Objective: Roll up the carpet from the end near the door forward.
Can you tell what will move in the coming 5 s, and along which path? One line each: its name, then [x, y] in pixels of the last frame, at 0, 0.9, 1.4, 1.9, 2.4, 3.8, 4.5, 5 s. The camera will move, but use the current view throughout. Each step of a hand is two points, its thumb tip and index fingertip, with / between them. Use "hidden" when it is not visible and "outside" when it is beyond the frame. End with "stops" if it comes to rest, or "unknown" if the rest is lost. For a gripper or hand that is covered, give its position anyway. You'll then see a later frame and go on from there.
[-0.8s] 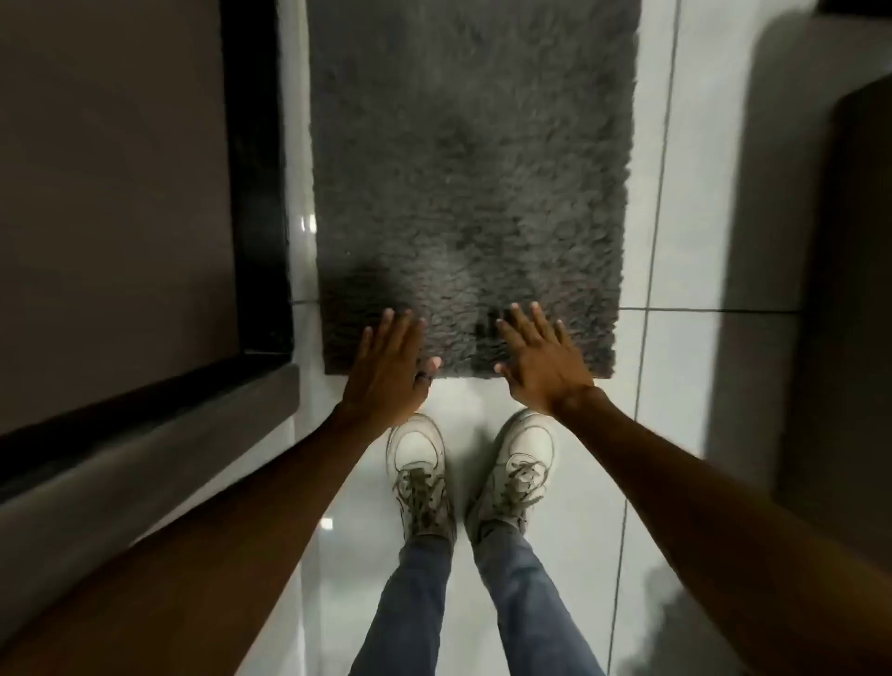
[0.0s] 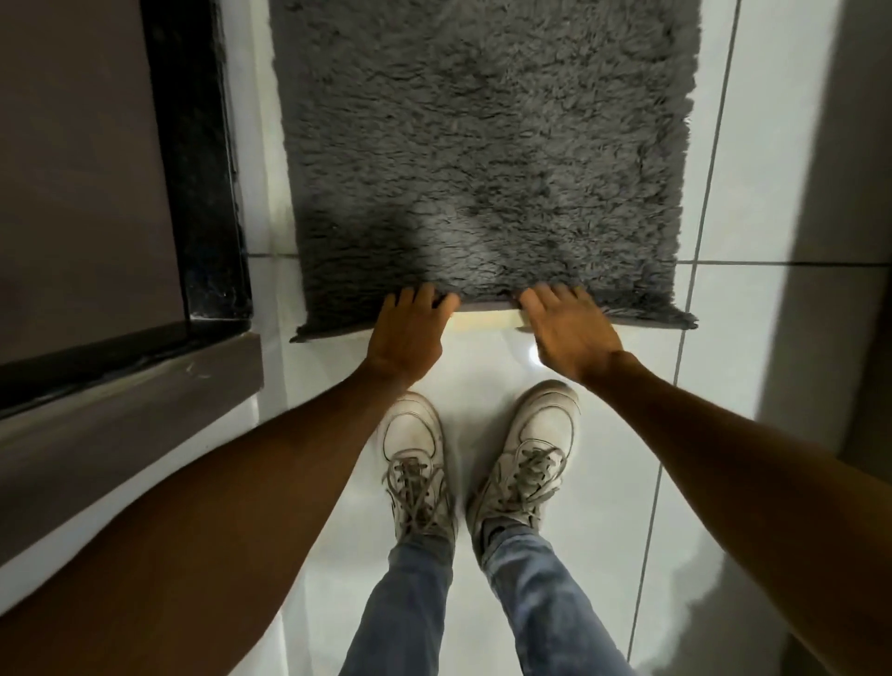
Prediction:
gray shaggy carpet with cream backing: [488, 164] [488, 195] [490, 179] [491, 154] [495, 138] [504, 186] [506, 217] [509, 205]
left hand: [424, 329]/[444, 305] [381, 312]/[375, 291] [471, 296]/[467, 253] [482, 245]/[476, 198] [482, 281]/[477, 245] [487, 287]/[482, 246] [509, 363]/[492, 313] [498, 325]/[492, 280]
right hand: [541, 326]/[528, 302] [559, 309]/[570, 287] [566, 262]/[580, 248] [503, 226]/[512, 181] [518, 291]/[507, 244] [521, 330]/[524, 259] [536, 345]/[527, 311] [538, 306]/[543, 260]

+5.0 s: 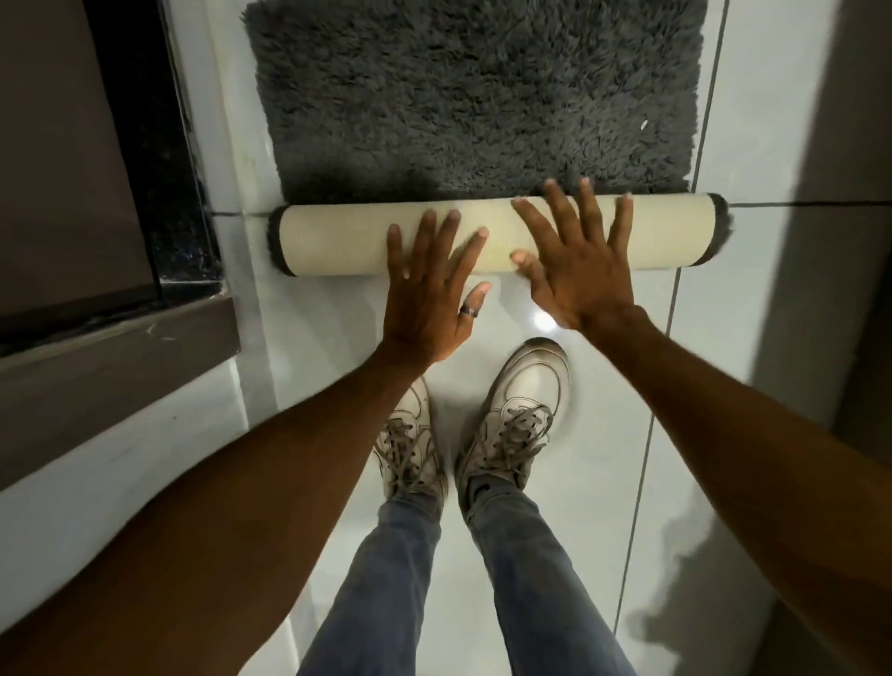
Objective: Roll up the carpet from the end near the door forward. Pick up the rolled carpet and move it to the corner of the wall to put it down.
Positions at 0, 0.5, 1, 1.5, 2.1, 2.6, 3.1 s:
gray shaggy carpet with cream backing: [485, 146] [491, 116] [502, 197] [507, 162] [521, 143] hidden hidden
left hand: [477, 279]/[470, 230] [482, 199]/[465, 153] [501, 270]/[467, 213] [496, 226]/[459, 140] [481, 207]/[468, 135] outside unknown
right hand: [518, 256]/[524, 206] [526, 236]/[518, 158] [525, 256]/[517, 183] [509, 151]/[520, 128] [522, 151]/[534, 167] unknown

